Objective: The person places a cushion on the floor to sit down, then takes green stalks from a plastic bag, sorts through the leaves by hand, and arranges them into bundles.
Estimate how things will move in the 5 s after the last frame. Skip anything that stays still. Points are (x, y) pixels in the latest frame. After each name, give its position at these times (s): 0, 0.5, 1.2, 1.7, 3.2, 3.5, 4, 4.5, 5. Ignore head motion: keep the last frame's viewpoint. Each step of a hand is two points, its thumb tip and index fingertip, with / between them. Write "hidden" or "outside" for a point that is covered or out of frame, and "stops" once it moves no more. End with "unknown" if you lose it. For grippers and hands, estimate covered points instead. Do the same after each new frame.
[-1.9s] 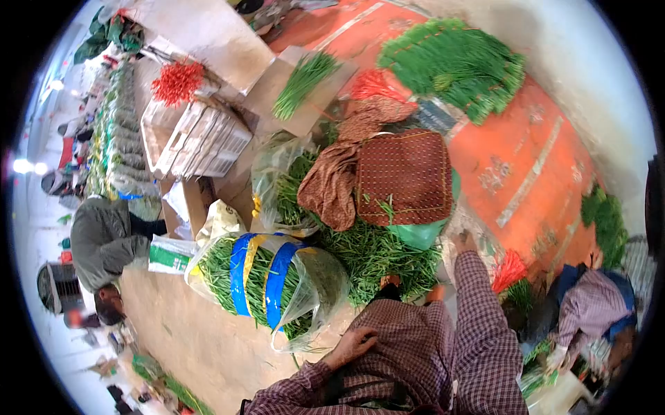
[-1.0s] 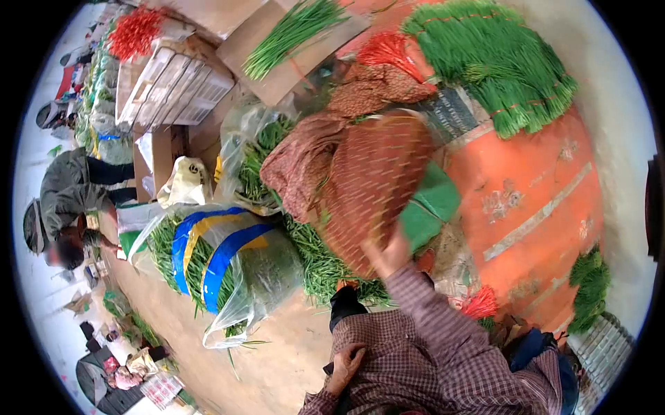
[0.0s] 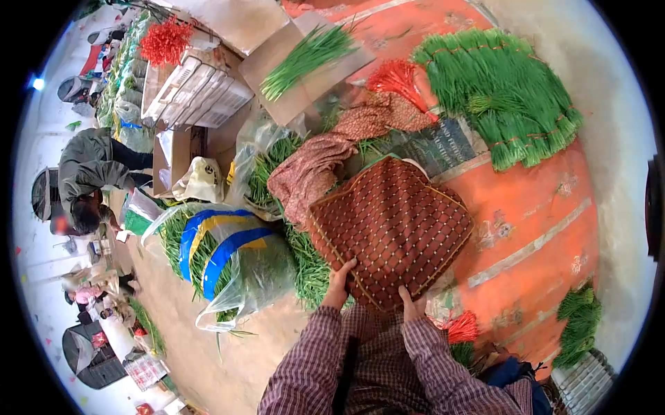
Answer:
brown patterned cushion: (389, 232) (379, 228) (375, 219) (375, 219) hidden hidden hidden hidden hidden
red floral cloth: (327, 156) (327, 156) (327, 156) (327, 156) (326, 180) (328, 162) (321, 144) (311, 154) (351, 181)
left hand: (355, 261)/(351, 256) (350, 290)/(348, 284) (354, 306)/(339, 298) (363, 266)/(361, 267) (311, 154)/(307, 152) (310, 150)/(306, 143) (314, 169)/(307, 164) (288, 192)/(276, 195) (327, 240)/(329, 221)
right hand: (401, 286)/(422, 274) (371, 298)/(377, 293) (412, 239)/(414, 231) (461, 109)/(459, 110) (340, 137)/(341, 132) (333, 126)/(334, 119) (334, 110)/(338, 101) (393, 60)/(379, 48) (394, 137)/(387, 124)

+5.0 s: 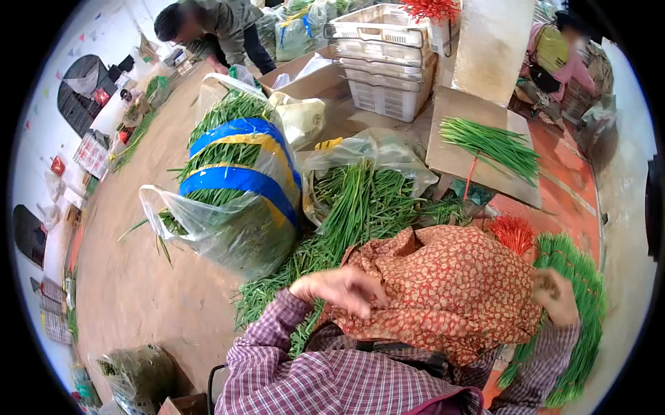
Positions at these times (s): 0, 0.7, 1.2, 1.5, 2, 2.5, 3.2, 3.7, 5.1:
red floral cloth: (442, 285) (416, 286) stops
large bunch of green stalks: (350, 211) (365, 196) (340, 204) (326, 196) (398, 203) (388, 172) (317, 228) (298, 227) (286, 238)
small bunch of green stalks: hidden hidden hidden hidden hidden hidden (398, 180) hidden (420, 182)
left hand: (368, 315)/(387, 298) (372, 189)/(348, 179) (346, 190)/(342, 188) (324, 186)/(327, 179) (413, 203)/(400, 182) (381, 234)/(348, 157) (324, 272)/(324, 249) (306, 266)/(309, 250) (296, 275)/(309, 256)
right hand: (535, 295)/(535, 276) (426, 206)/(427, 202) (429, 191)/(428, 189) (377, 173)/(381, 154) (387, 183)/(392, 167) (384, 149)/(387, 143) (445, 115)/(436, 131) (364, 195)/(371, 164) (477, 111)/(458, 118)

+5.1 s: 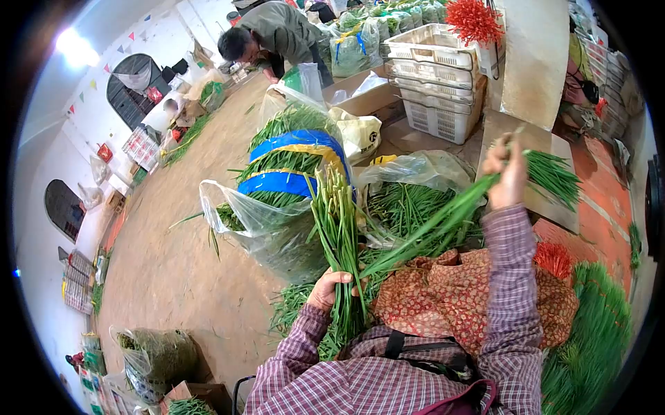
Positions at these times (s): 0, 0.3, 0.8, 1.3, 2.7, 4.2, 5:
large bunch of green stalks: (340, 244) (336, 243) (347, 242) (333, 239) (352, 229) (351, 237) (346, 236)
small bunch of green stalks: (468, 199) (492, 203) (401, 214) (407, 209) (466, 205) (419, 202) (416, 204)
left hand: (347, 277)/(360, 261) (343, 276)/(354, 253) (355, 276)/(366, 264) (346, 266)/(348, 253) (371, 257)/(363, 242) (366, 266)/(364, 247) (356, 270)/(356, 250)
right hand: (519, 134)/(503, 141) (501, 142)/(492, 141) (372, 213)/(378, 208) (384, 214)/(393, 195) (485, 136)/(472, 148) (393, 201)/(400, 186) (397, 204)/(406, 198)

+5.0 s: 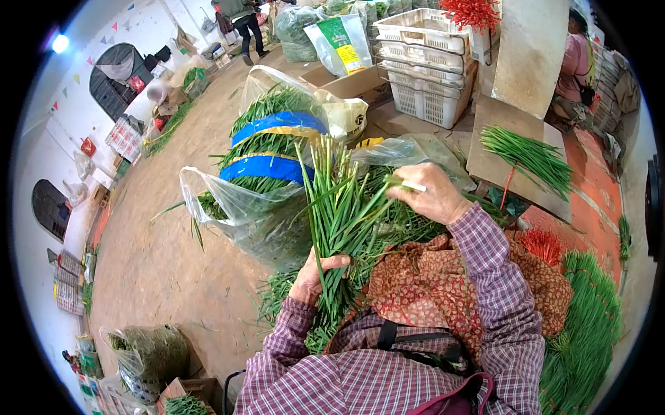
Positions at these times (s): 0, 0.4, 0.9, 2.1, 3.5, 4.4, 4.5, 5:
small bunch of green stalks: (410, 189) (421, 201) (399, 201) (410, 226) (446, 176) (478, 191) (459, 199) (426, 243)
right hand: (390, 189)/(399, 182) (391, 206)/(391, 191) (377, 209)/(380, 201) (382, 200)/(385, 185) (394, 159)/(395, 154) (491, 139)/(482, 142) (469, 145)/(453, 148) (386, 216)/(393, 222)

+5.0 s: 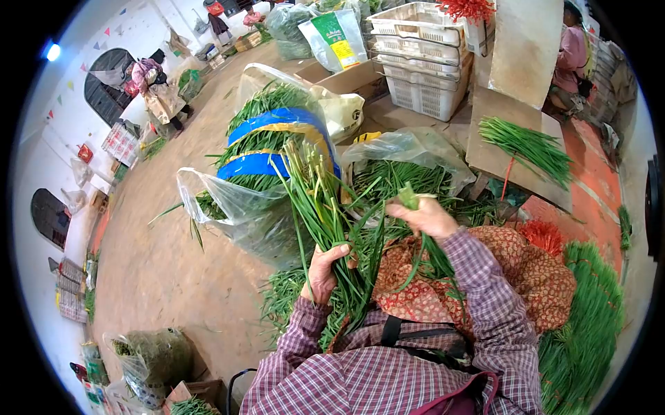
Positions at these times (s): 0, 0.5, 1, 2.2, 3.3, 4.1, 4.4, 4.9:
large bunch of green stalks: (324, 218) (316, 212) (329, 211) (331, 211) (321, 200) (385, 165) (333, 221) (298, 234)
small bunch of green stalks: (428, 237) (456, 219) (391, 223) (403, 222) (423, 209) (442, 166) (416, 213) (400, 220)
left hand: (345, 245)/(347, 235) (342, 240)/(340, 233) (354, 242)/(351, 228) (362, 238)/(357, 227) (337, 220)/(339, 214) (408, 182)/(400, 178) (355, 237)/(352, 229) (320, 251)/(319, 243)
right hand: (386, 210)/(394, 217) (441, 161)/(439, 168) (351, 214)/(365, 206) (361, 185)/(374, 178) (372, 171)/(375, 164) (406, 141)/(414, 143) (370, 193)/(380, 202) (344, 204)/(355, 202)

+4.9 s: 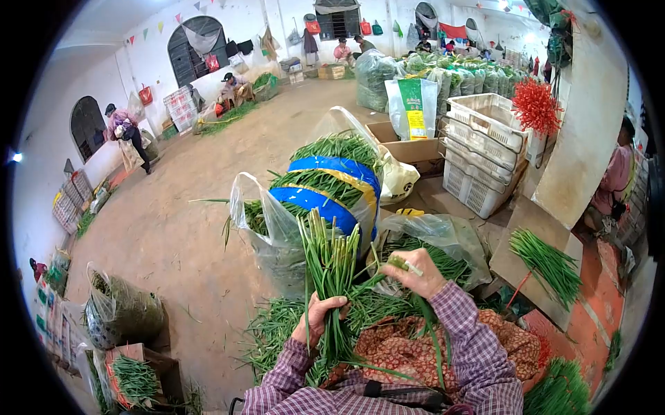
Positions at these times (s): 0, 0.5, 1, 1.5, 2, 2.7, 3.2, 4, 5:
large bunch of green stalks: (331, 278) (318, 286) (310, 299) (300, 312) (296, 311) (344, 309) (377, 309) (382, 296) (367, 284)
small bunch of green stalks: (421, 299) (409, 295) (450, 267) (410, 235) (398, 234) (409, 317) (436, 318) (457, 298) (442, 286)
left hand: (344, 299)/(345, 293) (334, 306)/(333, 301) (326, 315)/(324, 309) (320, 327)/(318, 320) (314, 329)/(314, 321) (361, 331)/(361, 320) (385, 329)/(387, 325) (397, 315)/(395, 310) (389, 310)/(384, 298)
right hand: (382, 270)/(391, 271) (374, 263)/(379, 252) (465, 208)/(459, 211) (387, 168)/(389, 161) (365, 169)/(372, 148) (376, 277)/(376, 274) (423, 276)/(419, 277) (433, 271)/(436, 266) (399, 290)/(405, 273)

